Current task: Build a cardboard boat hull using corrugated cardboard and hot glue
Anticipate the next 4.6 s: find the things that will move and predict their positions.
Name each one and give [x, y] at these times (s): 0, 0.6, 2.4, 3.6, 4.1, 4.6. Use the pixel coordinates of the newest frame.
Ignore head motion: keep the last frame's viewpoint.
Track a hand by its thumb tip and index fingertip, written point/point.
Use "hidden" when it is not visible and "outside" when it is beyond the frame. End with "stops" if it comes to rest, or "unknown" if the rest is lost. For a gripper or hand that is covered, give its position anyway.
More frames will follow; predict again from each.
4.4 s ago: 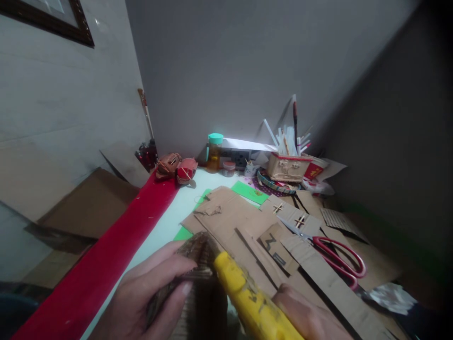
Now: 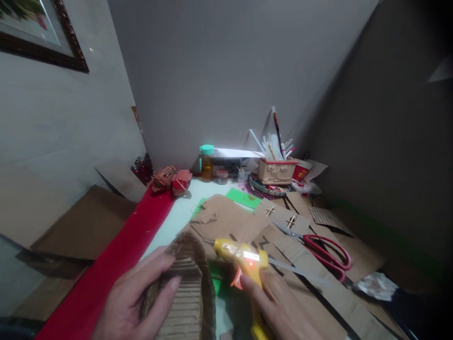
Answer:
yellow hot glue gun: [248, 262] [238, 285] [244, 283] stops
corrugated cardboard boat hull: [185, 295] [211, 318] outside outside outside outside
left hand: [167, 273]/[174, 260] [197, 300]/[214, 297] unknown
right hand: [241, 293]/[239, 287] [242, 291]/[249, 322] [240, 311]/[242, 320] [236, 319]/[233, 288] [252, 317]/[248, 291] [230, 331]/[230, 271]

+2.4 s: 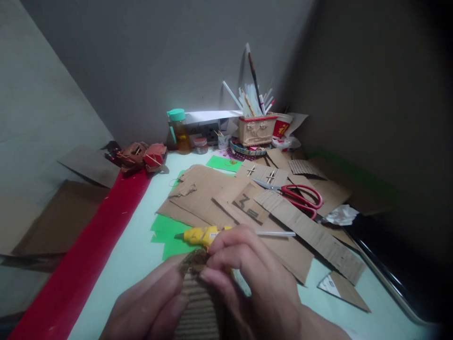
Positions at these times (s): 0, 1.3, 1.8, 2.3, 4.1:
corrugated cardboard boat hull: [198, 302] [200, 305] [203, 302] [198, 297] [184, 305]
right hand: [209, 265]/[210, 274] [210, 272]/[204, 247] [225, 267]/[219, 246] [202, 285]/[203, 231] [173, 306]/[155, 296]

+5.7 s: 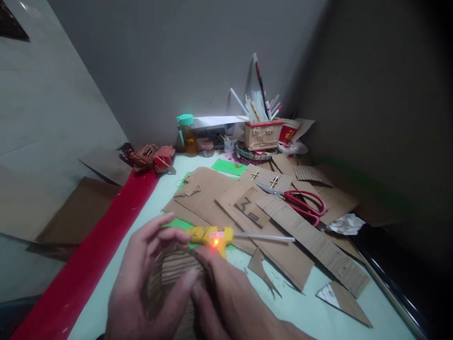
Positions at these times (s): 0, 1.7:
right hand: [189, 293]/[179, 260] [195, 284]/[190, 251]

